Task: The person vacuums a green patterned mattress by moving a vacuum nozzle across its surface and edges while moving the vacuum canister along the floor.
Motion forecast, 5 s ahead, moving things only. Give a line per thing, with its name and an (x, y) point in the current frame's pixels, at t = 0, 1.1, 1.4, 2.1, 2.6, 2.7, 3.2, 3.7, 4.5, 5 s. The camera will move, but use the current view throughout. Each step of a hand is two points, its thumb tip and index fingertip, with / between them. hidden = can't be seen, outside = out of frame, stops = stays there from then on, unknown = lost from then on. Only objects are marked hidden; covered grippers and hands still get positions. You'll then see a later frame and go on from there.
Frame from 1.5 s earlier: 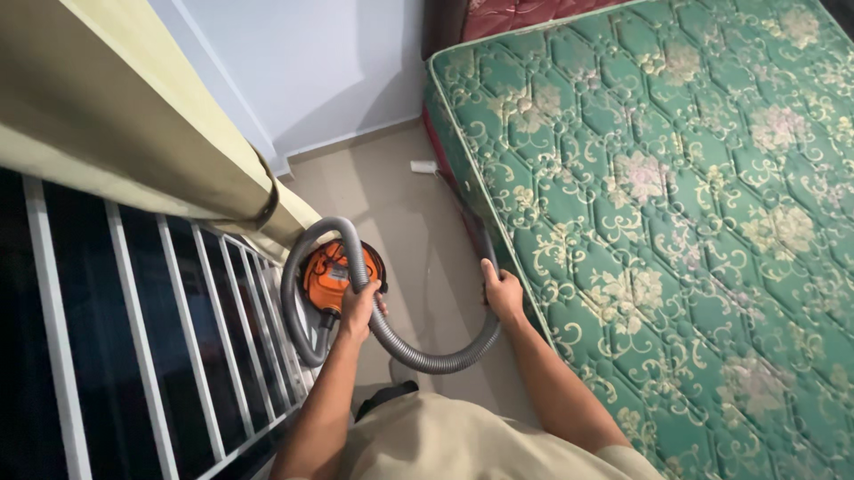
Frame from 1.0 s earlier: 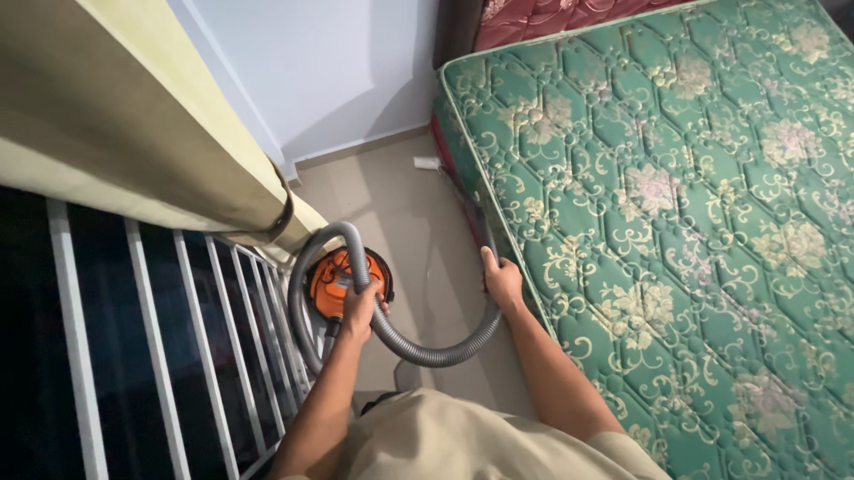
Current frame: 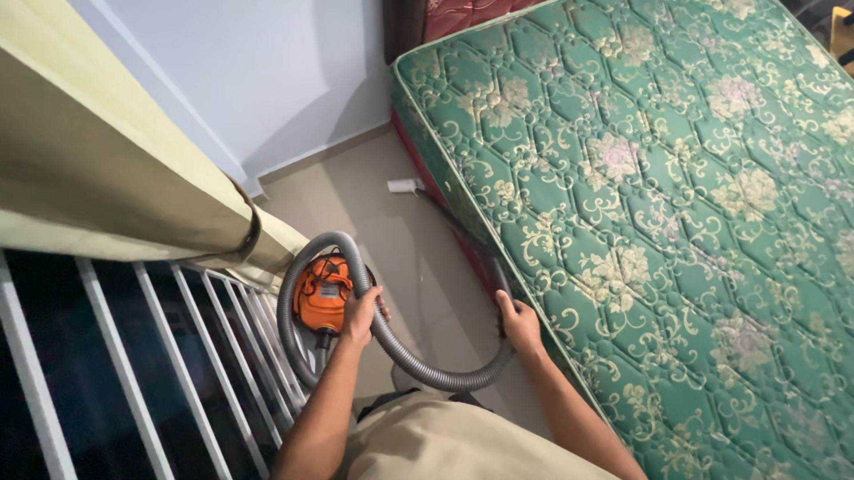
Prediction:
grey vacuum hose with wand and nozzle: (447, 381) (434, 367) (430, 364) (436, 367) (441, 382) (440, 379) (430, 370) (433, 376) (429, 372) (427, 361)
left hand: (379, 287)/(375, 291) (367, 283)/(362, 288) (369, 285)/(364, 288) (374, 285)/(370, 289) (376, 287)/(372, 291) (375, 287)/(371, 291) (368, 287)/(363, 291) stops
right hand: (500, 292)/(499, 314) (482, 262)/(481, 285) (471, 255)/(473, 278) (471, 270)/(477, 288) (473, 286)/(480, 308) (470, 280)/(477, 302) (457, 268)/(466, 287) (461, 278)/(469, 298) (459, 274)/(463, 287) (457, 273)/(465, 281)

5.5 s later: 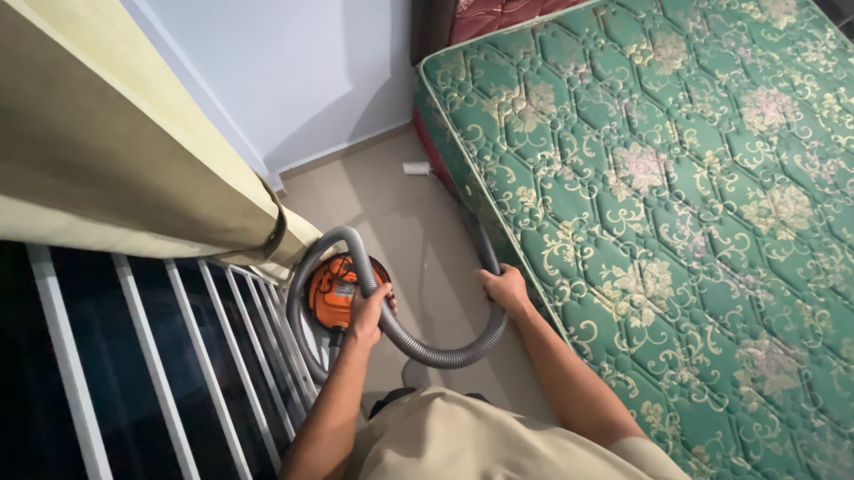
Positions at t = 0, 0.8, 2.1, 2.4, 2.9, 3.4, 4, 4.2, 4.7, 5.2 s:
grey vacuum hose with wand and nozzle: (443, 359) (449, 369) (450, 381) (446, 368) (443, 353) (442, 343) (441, 349) (443, 347) (465, 375) (492, 416)
left hand: (389, 284)/(383, 287) (393, 292)/(382, 289) (396, 295)/(389, 295) (384, 288)/(377, 290) (386, 286)/(383, 287) (392, 286)/(387, 289) (393, 292)/(391, 295) (398, 293)/(394, 294) (421, 307)/(416, 310) (448, 349)/(440, 348)
right hand: (479, 271)/(486, 278) (489, 286)/(492, 293) (493, 312)/(496, 320) (504, 290)/(501, 300) (502, 292)/(501, 296) (497, 298)/(497, 301) (498, 306)/(497, 308) (502, 300)/(500, 303) (518, 337)/(515, 336) (546, 378)/(543, 378)

